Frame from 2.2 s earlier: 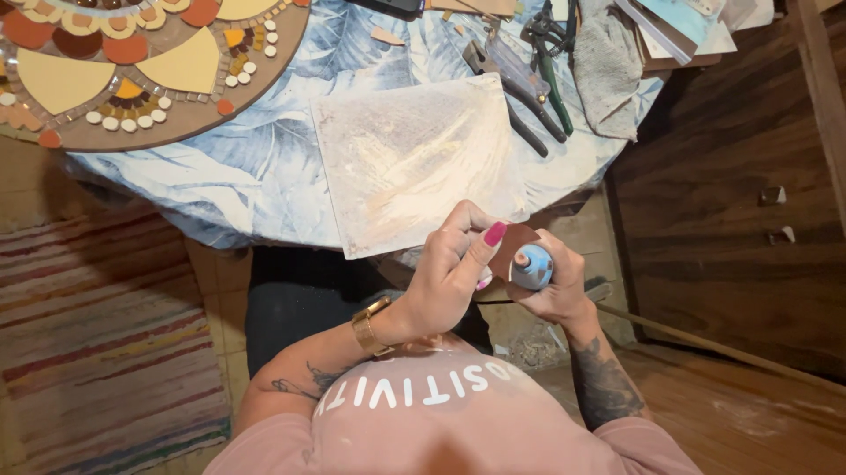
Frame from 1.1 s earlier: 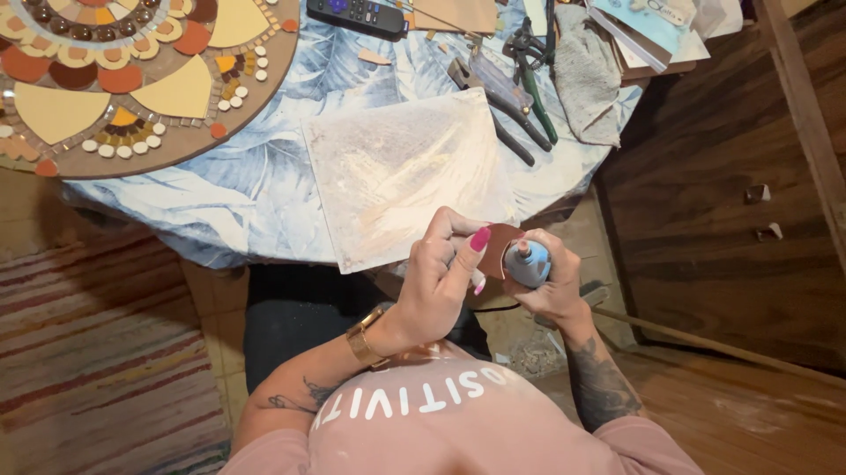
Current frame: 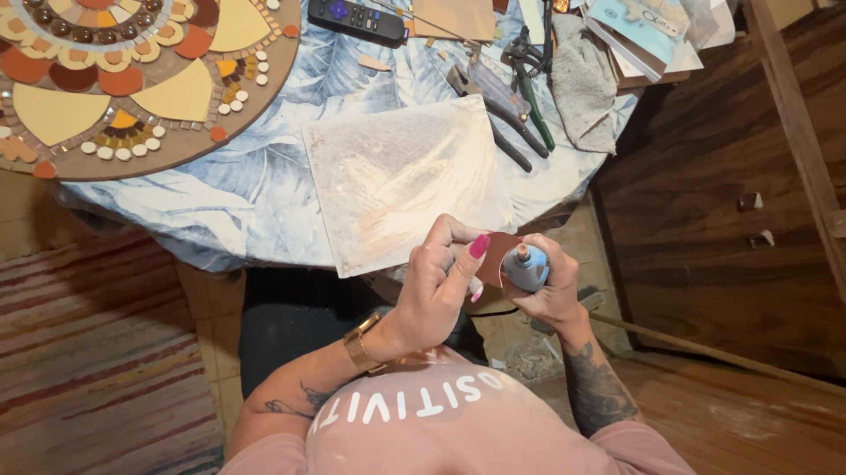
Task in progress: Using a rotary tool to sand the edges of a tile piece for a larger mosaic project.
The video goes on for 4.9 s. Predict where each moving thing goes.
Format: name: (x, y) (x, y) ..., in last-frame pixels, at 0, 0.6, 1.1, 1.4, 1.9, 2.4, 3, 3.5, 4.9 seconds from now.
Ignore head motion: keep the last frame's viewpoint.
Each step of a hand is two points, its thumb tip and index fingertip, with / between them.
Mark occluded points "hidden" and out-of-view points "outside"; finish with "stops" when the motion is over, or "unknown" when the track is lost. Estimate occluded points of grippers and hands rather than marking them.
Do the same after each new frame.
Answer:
blue rotary tool: (526, 267) (525, 267) (525, 267) (526, 268) (525, 268) (525, 269) (528, 266) (528, 267) (519, 246)
curved brown tile piece: (496, 256) (493, 257) (494, 257) (495, 256) (494, 256) (495, 257) (496, 255) (495, 253) (479, 226)
left hand: (480, 238)/(488, 240) (478, 240)/(486, 242) (478, 239)/(487, 243) (478, 239)/(486, 243) (478, 241)/(488, 244) (477, 241)/(486, 244) (479, 240)/(489, 244) (478, 240)/(487, 244) (463, 207)/(471, 218)
right hand: (496, 274)/(522, 239) (496, 275)/(521, 239) (494, 276)/(522, 238) (496, 275)/(522, 240) (494, 278)/(521, 240) (495, 278)/(516, 247) (499, 275)/(523, 242) (499, 273)/(523, 242) (497, 261)/(512, 222)

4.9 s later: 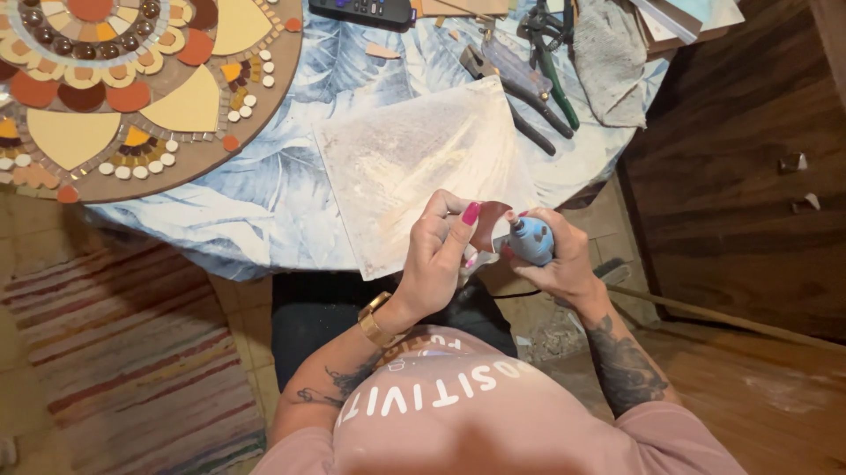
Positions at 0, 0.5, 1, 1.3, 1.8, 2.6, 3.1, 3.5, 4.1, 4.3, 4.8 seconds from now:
blue rotary tool: (531, 240) (532, 240) (535, 241) (542, 238) (538, 241) (535, 245) (536, 244) (535, 246) (531, 247) (530, 250) (562, 225)
left hand: (468, 207)/(478, 216) (462, 209)/(476, 217) (465, 211)/(478, 219) (466, 211)/(479, 219) (471, 214)/(481, 222) (471, 216)/(482, 224) (470, 217)/(481, 225) stops
right hand: (509, 255)/(523, 216) (508, 256)/(524, 216) (506, 254)/(526, 219) (510, 248)/(533, 210) (506, 254)/(527, 216) (510, 258)/(525, 220) (509, 256)/(525, 220) (510, 257)/(526, 220) (507, 260)/(524, 223) (508, 261)/(520, 227) (523, 242)/(550, 207)

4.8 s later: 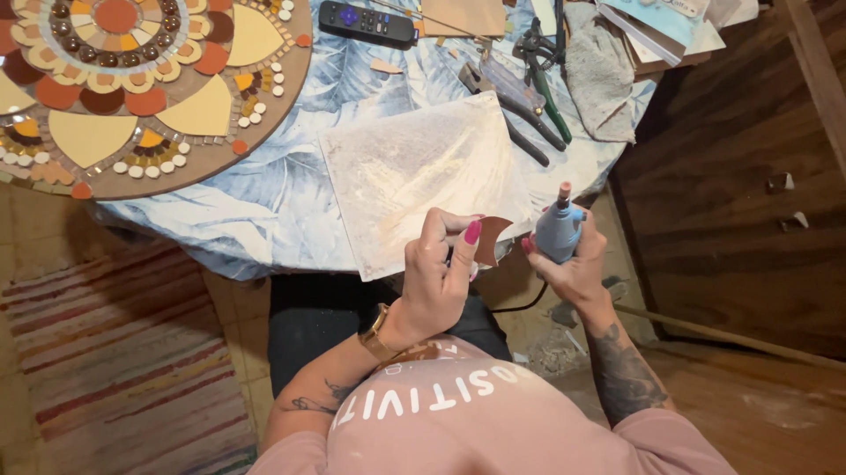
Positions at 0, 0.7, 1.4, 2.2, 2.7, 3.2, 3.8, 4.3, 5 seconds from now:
blue rotary tool: (558, 231) (552, 198) (537, 249) (527, 252) (526, 250) (525, 251) (530, 250) (529, 251) (526, 256)
curved brown tile piece: (489, 237) (502, 231) (472, 219) (482, 226) (482, 227) (481, 228) (485, 229) stops
left hand: (472, 224)/(480, 223) (494, 227)/(494, 226) (457, 207)/(466, 207) (465, 210)/(476, 217) (465, 212)/(476, 220) (465, 212)/(477, 219) (463, 210)/(479, 220) (467, 216)/(476, 229) (471, 217)/(481, 227)
right hand: (521, 247)/(546, 213) (493, 232)/(544, 196) (506, 262)/(531, 225) (496, 261)/(522, 232) (497, 261)/(523, 230) (496, 260)/(518, 232) (498, 256)/(524, 226) (496, 258)/(523, 229) (496, 263)/(513, 238)

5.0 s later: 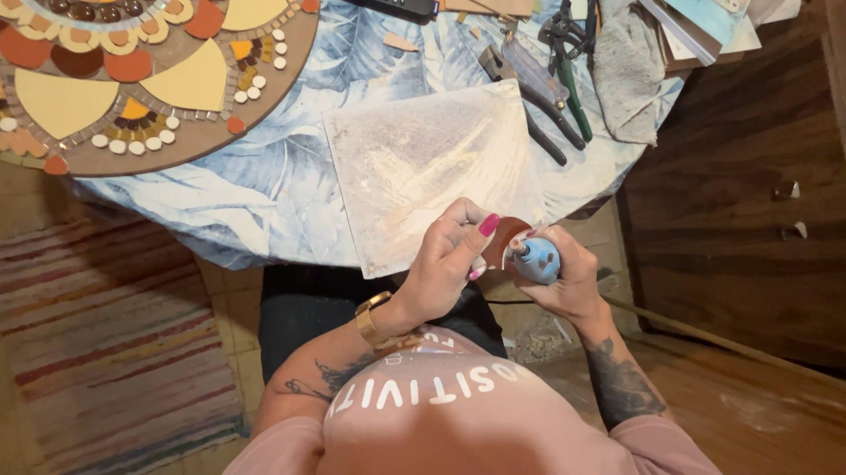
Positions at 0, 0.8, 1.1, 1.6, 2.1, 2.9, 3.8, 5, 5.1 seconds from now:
blue rotary tool: (537, 260) (531, 267) (529, 269) (530, 269) (534, 264) (529, 268) (530, 273) stops
curved brown tile piece: (502, 239) (502, 236) (502, 237) (501, 237) (506, 239) (508, 247) (513, 246) stops
left hand: (488, 220)/(495, 230) (488, 218)/(496, 226) (487, 216)/(497, 227) (487, 215)/(499, 223) (490, 227)/(499, 221) (494, 233)/(503, 227) stops
right hand: (503, 264)/(525, 240) (504, 271)/(519, 250) (504, 275)/(516, 250) (505, 277)/(513, 249) (500, 274)/(519, 240) (496, 281)/(514, 251) (499, 286)/(514, 256) (500, 293)/(517, 265) (500, 295)/(517, 268)

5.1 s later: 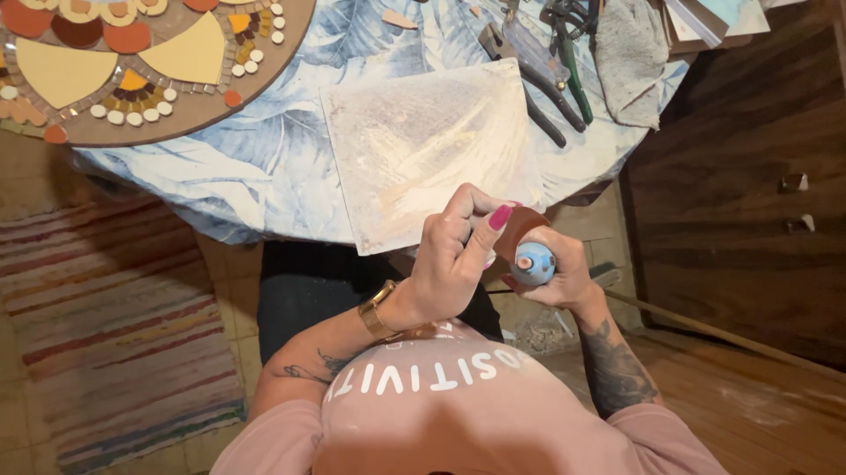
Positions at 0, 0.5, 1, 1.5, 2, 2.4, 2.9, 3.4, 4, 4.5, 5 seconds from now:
blue rotary tool: (533, 263) (532, 262) (534, 262) (534, 263) (535, 262) (535, 261) (535, 263) (537, 259) (540, 256) (573, 228) (586, 170)
curved brown tile piece: (517, 230) (516, 231) (517, 233) (519, 236) (519, 239) (518, 234) (519, 237) (519, 240) (518, 241) (500, 231) (496, 224)
left hand: (501, 211)/(513, 215) (506, 212)/(515, 217) (506, 213)/(515, 220) (511, 218)/(519, 222) (511, 218)/(518, 225) (508, 216)/(517, 222) (510, 218)/(518, 225) (509, 218)/(517, 225) (507, 222)/(516, 228) (485, 208)/(496, 217) (481, 203)/(489, 215)
right hand: (503, 279)/(520, 253) (502, 276)/(518, 252) (506, 279)/(521, 249) (510, 282)/(522, 250) (505, 282)/(521, 253) (511, 281)/(524, 249) (509, 283)/(522, 252) (504, 273)/(518, 245) (510, 265)/(525, 238) (535, 241)/(554, 209) (608, 207)/(588, 117)

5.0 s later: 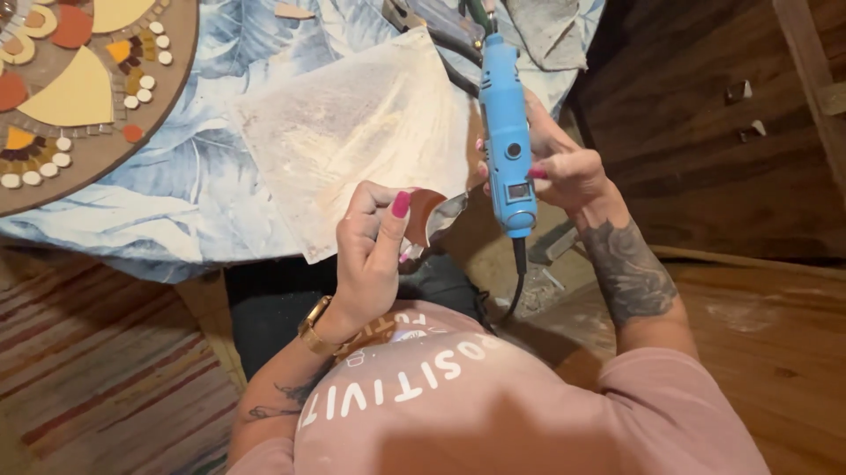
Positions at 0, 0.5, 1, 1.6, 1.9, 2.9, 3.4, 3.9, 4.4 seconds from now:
blue rotary tool: (506, 135) (506, 136) (485, 91) (455, 77) (450, 85) (457, 92) stops
curved brown tile piece: (420, 215) (434, 223) (386, 187) (364, 170) (362, 172) (335, 176) (329, 182) (310, 170) hidden
left hand: (397, 198)/(413, 206) (417, 212)/(431, 214) (382, 198)/(406, 215) (368, 180)/(350, 173) (364, 181)/(346, 175) (320, 185)/(322, 191) (300, 159)/(318, 202) (218, 159)/(321, 117) (334, 184)/(375, 141)
right hand: (536, 168)/(500, 78) (530, 186)/(515, 63) (501, 146)/(481, 32) (488, 133)/(443, 54) (485, 137)/(457, 57) (355, 156)/(349, 178) (336, 161)/(338, 182) (304, 145)/(316, 86) (327, 159)/(310, 95)

